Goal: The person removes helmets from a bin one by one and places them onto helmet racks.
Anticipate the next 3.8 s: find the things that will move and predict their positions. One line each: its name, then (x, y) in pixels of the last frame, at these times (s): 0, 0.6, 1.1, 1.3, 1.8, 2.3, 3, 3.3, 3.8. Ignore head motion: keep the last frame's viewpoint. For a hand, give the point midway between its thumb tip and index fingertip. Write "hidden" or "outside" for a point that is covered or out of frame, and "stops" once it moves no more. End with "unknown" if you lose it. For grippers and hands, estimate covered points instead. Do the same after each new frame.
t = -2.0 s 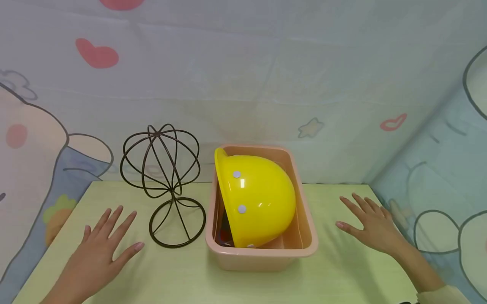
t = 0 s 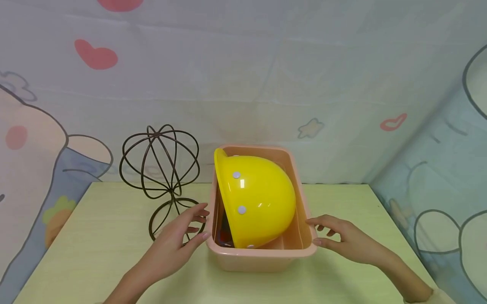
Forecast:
left hand: (210, 214) (224, 210) (230, 207) (231, 206) (233, 203) (226, 199) (231, 203) (233, 202) (234, 199)

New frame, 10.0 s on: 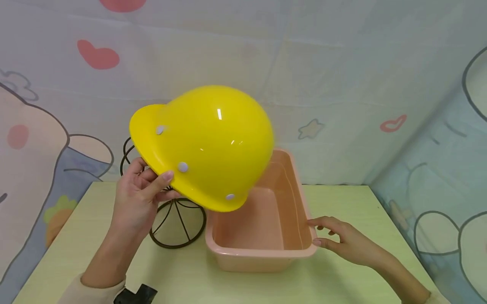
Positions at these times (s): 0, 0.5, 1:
yellow hard hat: (207, 146) (186, 139) (175, 141)
left hand: (172, 163) (151, 161) (142, 164)

